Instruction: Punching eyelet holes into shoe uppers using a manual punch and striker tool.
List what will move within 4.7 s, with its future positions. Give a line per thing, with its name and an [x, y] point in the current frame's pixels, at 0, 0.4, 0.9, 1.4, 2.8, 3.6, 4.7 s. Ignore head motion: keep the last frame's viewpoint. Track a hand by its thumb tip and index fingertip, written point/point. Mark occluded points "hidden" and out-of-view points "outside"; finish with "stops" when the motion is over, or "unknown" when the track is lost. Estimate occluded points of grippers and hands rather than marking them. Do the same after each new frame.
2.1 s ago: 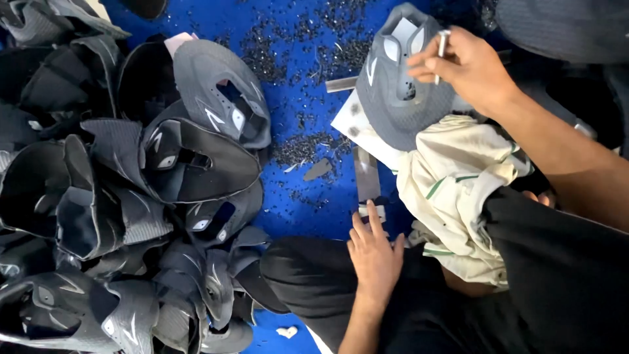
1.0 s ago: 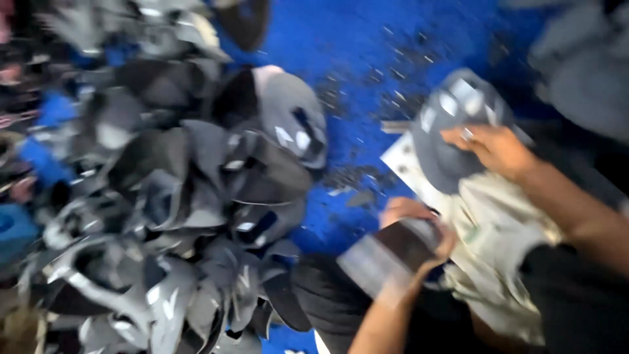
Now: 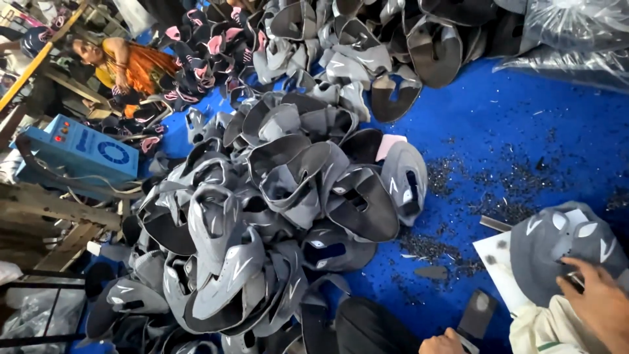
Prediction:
flat metal striker bar with wrapped handle: [470, 332] [481, 323] [482, 318] [480, 318] [485, 320] [468, 321] [463, 336]
small steel hole punch: [576, 281] [583, 271] [582, 264] [578, 267] [584, 267] hidden hidden
left hand: [448, 333]/[445, 333] [467, 333]/[457, 329] [485, 352]/[459, 323] [461, 329]/[456, 326] [469, 334]/[458, 326] outside/[446, 326] outside/[446, 328]
right hand: [562, 275]/[565, 262] [566, 272]/[573, 250] [574, 265]/[575, 243] [573, 267]/[572, 244] [579, 268]/[580, 251] [566, 272]/[562, 248] [559, 296]/[555, 272]

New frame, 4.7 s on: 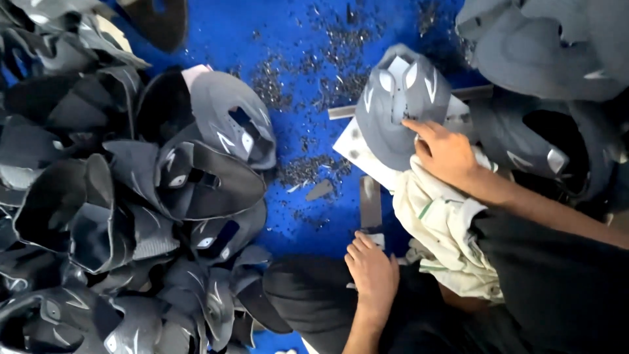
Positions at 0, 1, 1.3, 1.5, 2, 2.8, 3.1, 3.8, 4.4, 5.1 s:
flat metal striker bar with wrapped handle: [371, 224] [369, 238] [345, 216] [338, 288] [360, 199] [286, 276] [384, 167] [388, 141] [289, 248] [270, 303]
small steel hole punch: hidden [402, 87] [400, 100] [402, 112] [406, 76] [408, 68] [414, 71] [395, 83] [380, 92] [379, 87]
left hand: [394, 256]/[355, 231] [386, 267]/[357, 243] [384, 257]/[335, 217] [392, 218]/[371, 210] [392, 220]/[369, 217] [391, 210]/[347, 198] [404, 194]/[377, 176] [399, 175]/[374, 165] [374, 246]/[345, 245] [368, 221]/[337, 225]
right hand: [418, 142]/[406, 123] [398, 94]/[396, 96] [401, 106]/[397, 107] [404, 117]/[391, 115] [399, 81]/[394, 85] [400, 74]/[400, 74] [405, 73]/[402, 76] [408, 84]/[398, 71] [376, 96]/[373, 100] [374, 90]/[371, 93]

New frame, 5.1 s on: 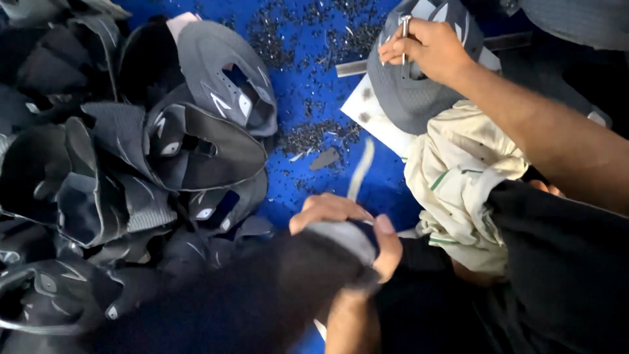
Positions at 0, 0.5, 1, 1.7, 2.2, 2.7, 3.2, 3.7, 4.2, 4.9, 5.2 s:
flat metal striker bar with wrapped handle: [275, 285] [338, 160] [368, 150] [346, 163] [378, 189] [398, 221] stops
small steel hole punch: [404, 37] [412, 22] [408, 16] [415, 0] [435, 5] [467, 5] hidden hidden hidden hidden hidden
grey shoe upper: [418, 74] [418, 74] [418, 74] [418, 74] [418, 74] [421, 24] hidden hidden hidden hidden hidden
grey shoe upper: hidden hidden hidden hidden hidden outside outside [421, 119] outside [433, 59] [442, 56]
left hand: [387, 202]/[351, 206] [396, 183]/[356, 170] [399, 175]/[370, 169] [391, 184]/[360, 183] [398, 217]/[372, 208] [379, 32]/[349, 25] [346, 185]/[349, 180] [381, 126]/[377, 113] [378, 20]/outside [413, 137]/[418, 104] [408, 154]/[414, 127]
right hand: [397, 41]/[393, 45] [404, 21]/[402, 29] outside/[404, 10] outside outside [445, 13]/outside outside [447, 110]/[427, 81] unknown

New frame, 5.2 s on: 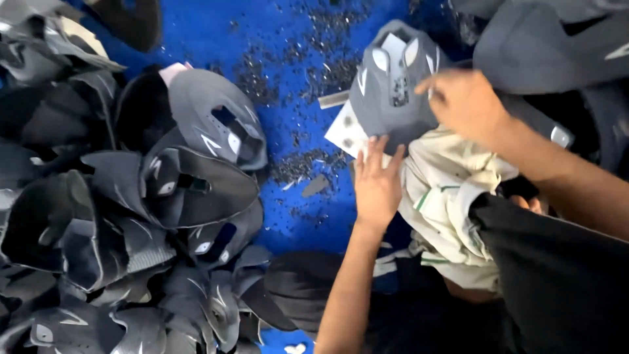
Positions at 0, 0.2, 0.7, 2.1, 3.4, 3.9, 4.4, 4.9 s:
flat metal striker bar with wrapped handle: [386, 246] [371, 206] [370, 209] [376, 164] [372, 172] [394, 119] [306, 199] [360, 174]
small steel hole punch: hidden [429, 64] [412, 78] [426, 46] [417, 34] [403, 50] [389, 67] [393, 60]
left hand: [395, 172]/[398, 147] [392, 221]/[360, 194] [396, 249]/[358, 216] [403, 191]/[380, 182] [398, 192]/[376, 185] [407, 147]/[381, 139] [383, 227]/[347, 225] [390, 192]/[367, 189]
right hand: [434, 104]/[423, 94] [419, 73]/[413, 69] [408, 87]/[408, 87] [415, 55]/[409, 59] [420, 13]/[412, 26] [408, 57]/[400, 51] [382, 77]/[378, 79] [383, 74]/[378, 71]

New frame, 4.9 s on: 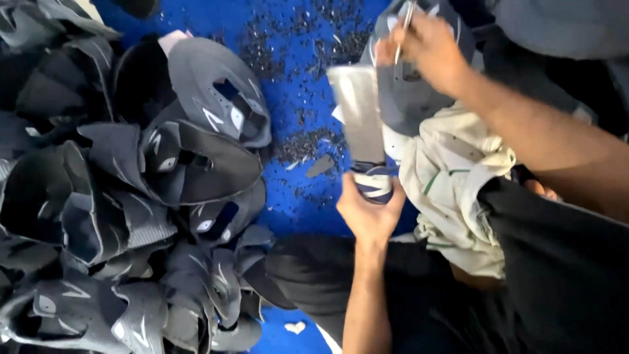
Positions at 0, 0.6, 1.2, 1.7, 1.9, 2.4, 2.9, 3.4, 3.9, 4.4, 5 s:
flat metal striker bar with wrapped handle: [368, 157] [345, 157] [298, 183] [356, 150] [278, 287] [375, 230] [389, 226] [379, 209] [386, 225] stops
small steel hole punch: [404, 31] [399, 27] [404, 15] [402, 5] [403, 10] outside [447, 18] [547, 32] outside outside [467, 119]
grey shoe upper: [415, 79] [415, 79] [415, 79] [415, 79] [415, 79] [415, 79] [396, 4] hidden hidden hidden hidden
grey shoe upper: hidden hidden hidden hidden hidden hidden hidden [616, 13] [583, 39] [389, 157] [422, 58]
stack of grey shoe uppers: [566, 26] [566, 26] [566, 26] [566, 26] [566, 26] [566, 26] [566, 26] outside outside outside hidden
left hand: [397, 176]/[373, 173] [393, 179]/[361, 175] [387, 180]/[355, 176] [391, 171]/[365, 168] [388, 205]/[330, 204] [385, 251]/[357, 244] [346, 27]/[319, 17] [389, 217]/[375, 198] [530, 88]/[490, 52] [374, 165]/[355, 142] [382, 103]/[356, 90]
right hand: [393, 47]/[387, 44] [392, 26]/[390, 29] [394, 9]/[392, 14] outside [398, 2]/[395, 6] [445, 3]/outside [430, 21]/[425, 1] [509, 155]/[527, 141] outside outside [468, 128]/[462, 114]

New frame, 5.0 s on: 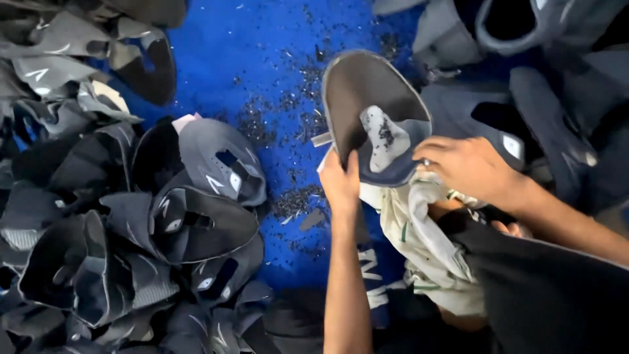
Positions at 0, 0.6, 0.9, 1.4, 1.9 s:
small steel hole punch: [425, 162] [395, 31] hidden hidden hidden
grey shoe upper: [375, 120] [362, 52] [370, 128] [370, 128] [360, 113]
cream cloth with green stripes: [418, 241] [418, 241] [418, 241] [418, 241] [431, 205]
left hand: [358, 156]/[336, 148] [332, 93]/[341, 66] [361, 181]/[372, 163] [381, 195]/[385, 168] [456, 231]/[457, 208]
right hand: [426, 170]/[419, 159] [399, 54]/[392, 38] [428, 153]/[399, 128] [430, 163]/[403, 143] [474, 176]/[464, 163]

